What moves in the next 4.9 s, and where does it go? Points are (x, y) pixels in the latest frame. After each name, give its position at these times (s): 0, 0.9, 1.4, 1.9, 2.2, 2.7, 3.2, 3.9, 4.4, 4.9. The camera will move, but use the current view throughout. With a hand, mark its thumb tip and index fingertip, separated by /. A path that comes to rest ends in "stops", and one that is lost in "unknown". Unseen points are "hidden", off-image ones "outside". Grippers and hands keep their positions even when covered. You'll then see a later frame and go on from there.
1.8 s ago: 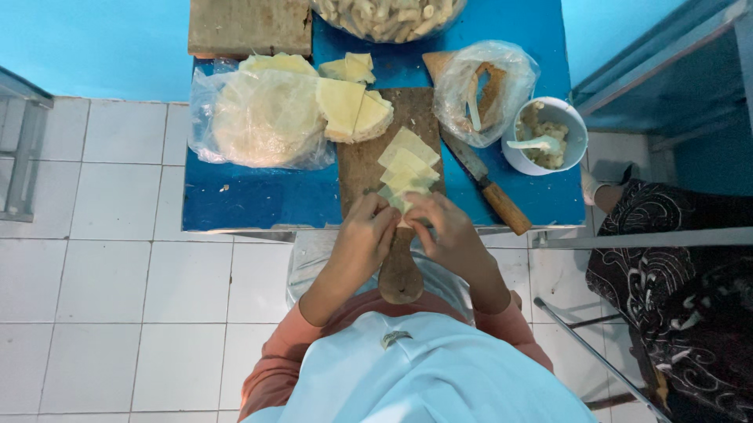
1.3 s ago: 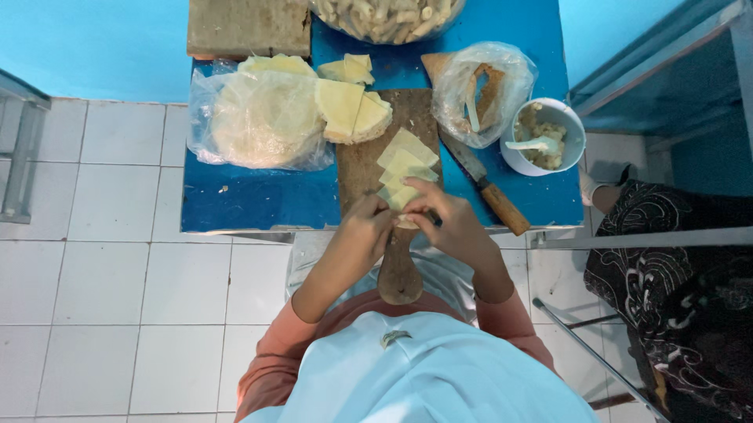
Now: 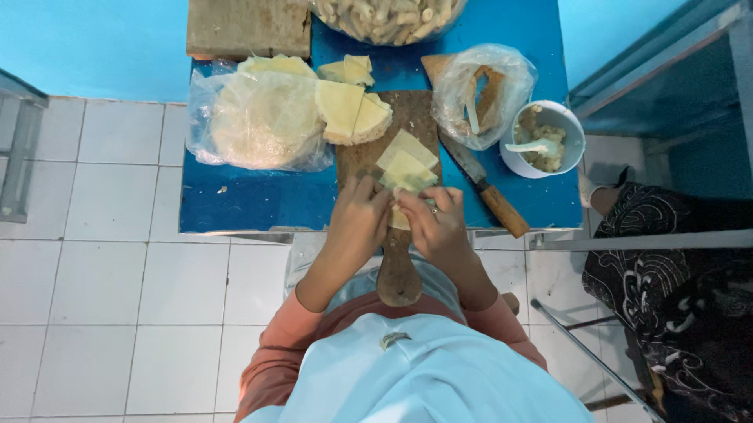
small white plastic spoon: (472, 114) (472, 114) (472, 114) (476, 117) (479, 119) (483, 122) (504, 110) (438, 205) (427, 220) (529, 100)
pale yellow pastry wrapper: (399, 197) (425, 206) hidden hidden hidden hidden hidden hidden hidden hidden
left hand: (386, 208)/(390, 195) (393, 212)/(369, 171) (376, 215)/(358, 180) (379, 214)/(364, 183) (377, 212)/(364, 185) (379, 213)/(370, 190) (390, 225)/(371, 204) (389, 215)/(382, 206) (396, 210)/(388, 197) (395, 209)/(389, 198)
right hand: (405, 208)/(398, 190) (426, 205)/(424, 149) (480, 65)/(484, 30) (499, 88)/(500, 52) (523, 69)/(521, 44) (505, 124)/(512, 100) (546, 107)/(564, 84) (478, 204)/(489, 184) (467, 263)/(465, 257) (560, 109)/(572, 92)

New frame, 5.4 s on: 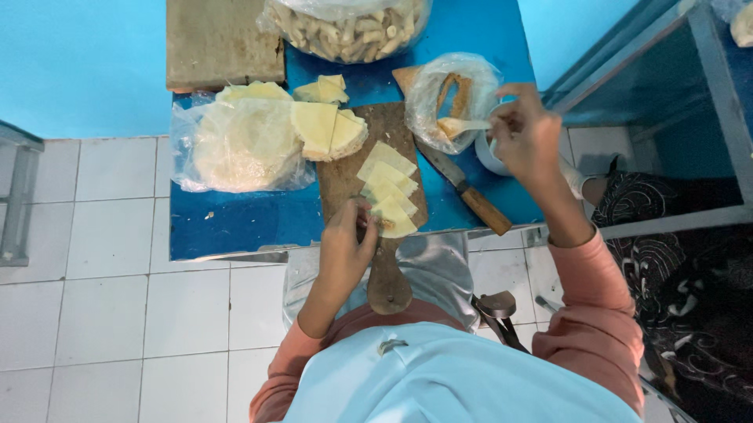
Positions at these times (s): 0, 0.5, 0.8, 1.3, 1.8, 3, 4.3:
small white plastic spoon: (466, 125) (474, 131) (419, 205) (406, 225) (408, 226) (448, 136) (448, 136)
left hand: (373, 220)/(368, 209) (374, 221)/(368, 208) (369, 221)/(364, 205) (375, 222)/(365, 202) (374, 223)/(365, 205) (376, 229)/(382, 219) (372, 236)/(376, 225)
right hand: (497, 117)/(500, 93) (518, 128)/(534, 101) (460, 200)/(468, 183) (442, 265)/(438, 265) (442, 271)/(438, 268) (406, 231)/(416, 194) (389, 239)/(388, 216)

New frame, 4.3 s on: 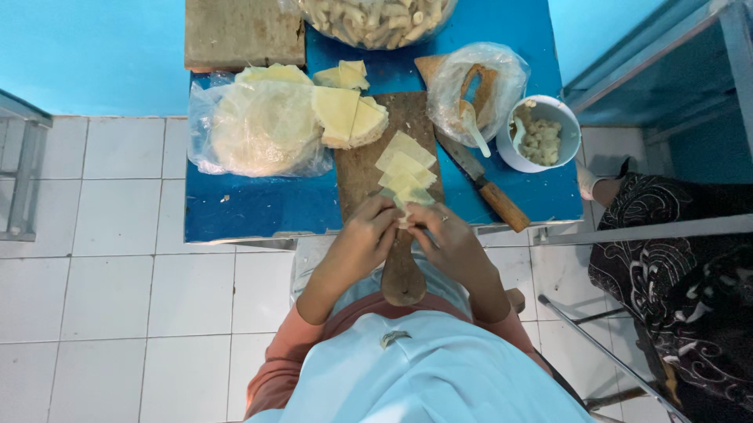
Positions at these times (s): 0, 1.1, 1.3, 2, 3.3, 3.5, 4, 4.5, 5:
small white plastic spoon: (474, 129) (474, 129) (474, 129) (474, 129) (474, 129) (474, 129) (474, 129) (468, 123) (471, 113)
pale yellow pastry wrapper: (404, 216) (405, 206) (406, 208) (408, 197) (417, 190) (415, 192) hidden hidden hidden
left hand: (394, 228)/(399, 216) (400, 213)/(402, 205) (400, 218)/(401, 209) (400, 206)/(403, 200) (418, 200)/(405, 164) (421, 205)/(396, 160) (384, 204)/(363, 172) (392, 214)/(370, 194) (393, 211)/(383, 206)
right hand: (410, 231)/(412, 208) (414, 217)/(410, 190) (414, 216)/(411, 187) (415, 205)/(414, 178) (429, 190)/(445, 149) (426, 201)/(427, 154) outside (477, 141)/(477, 106) (517, 67)/(511, 43)

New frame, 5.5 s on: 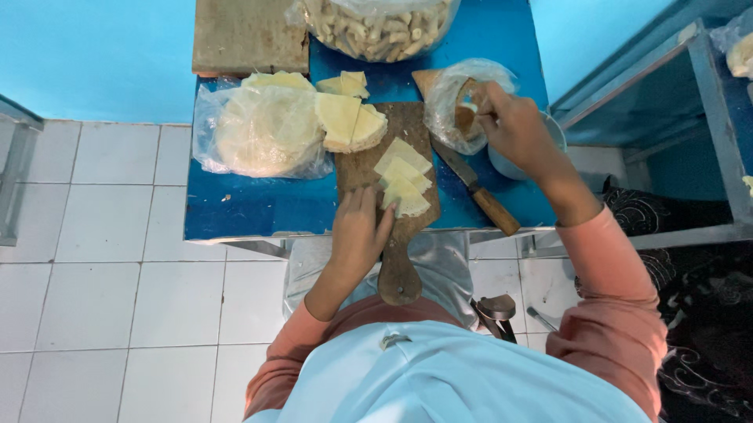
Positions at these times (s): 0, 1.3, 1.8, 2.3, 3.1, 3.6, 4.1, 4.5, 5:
small white plastic spoon: (471, 109) (487, 128) (491, 125) (456, 177) (437, 185) (480, 127) stops
left hand: (392, 207)/(380, 194) (399, 211)/(391, 203) (402, 208)/(388, 181) (391, 204)/(381, 176) (395, 200)/(385, 173) (390, 197)/(383, 176) (391, 202)/(384, 179) (399, 206)/(394, 182) (402, 210)/(403, 195)
right hand: (479, 118)/(480, 95) (511, 123)/(526, 100) (518, 123)/(534, 102) (497, 179)/(508, 151) (466, 209)/(462, 204) (465, 168)/(475, 144) (425, 205)/(431, 175) (420, 207)/(436, 175) (415, 209)/(427, 193)

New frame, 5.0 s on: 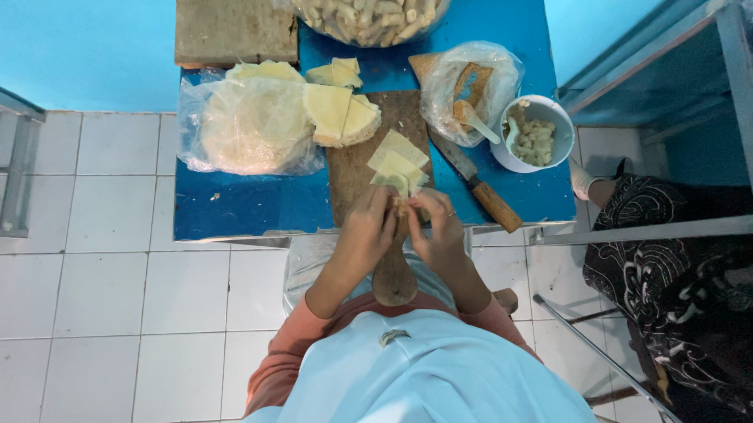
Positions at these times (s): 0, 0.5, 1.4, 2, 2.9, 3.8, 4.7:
left hand: (392, 211)/(393, 195) (391, 208)/(391, 194) (392, 221)/(392, 180) (393, 203)/(395, 173) (392, 210)/(395, 197) (388, 209)/(379, 196) (388, 209)/(385, 194)
right hand: (407, 209)/(417, 193) (405, 209)/(414, 197) (408, 206)/(416, 161) (405, 203)/(405, 158) (405, 203)/(400, 170) (405, 201)/(420, 171) (399, 212)/(401, 188)

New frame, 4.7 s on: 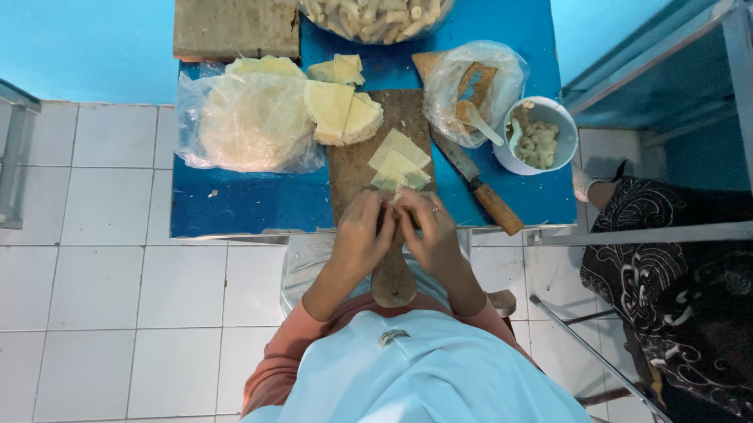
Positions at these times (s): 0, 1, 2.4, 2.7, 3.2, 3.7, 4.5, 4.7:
pale yellow pastry wrapper: (395, 196) (397, 198) (399, 194) (395, 190) (396, 182) (397, 181) (394, 178) (390, 175)
left hand: (390, 211)/(388, 196) (395, 213)/(400, 194) (391, 207)/(393, 194) (387, 202)/(394, 191) (391, 192)/(391, 185) (389, 186)/(387, 181) stops
right hand: (401, 214)/(404, 190) (407, 217)/(412, 179) (407, 196)/(404, 160) (409, 192)/(404, 159) (407, 186)/(405, 158) (406, 192)/(407, 176) (399, 194)/(398, 176) (398, 192)/(393, 173)

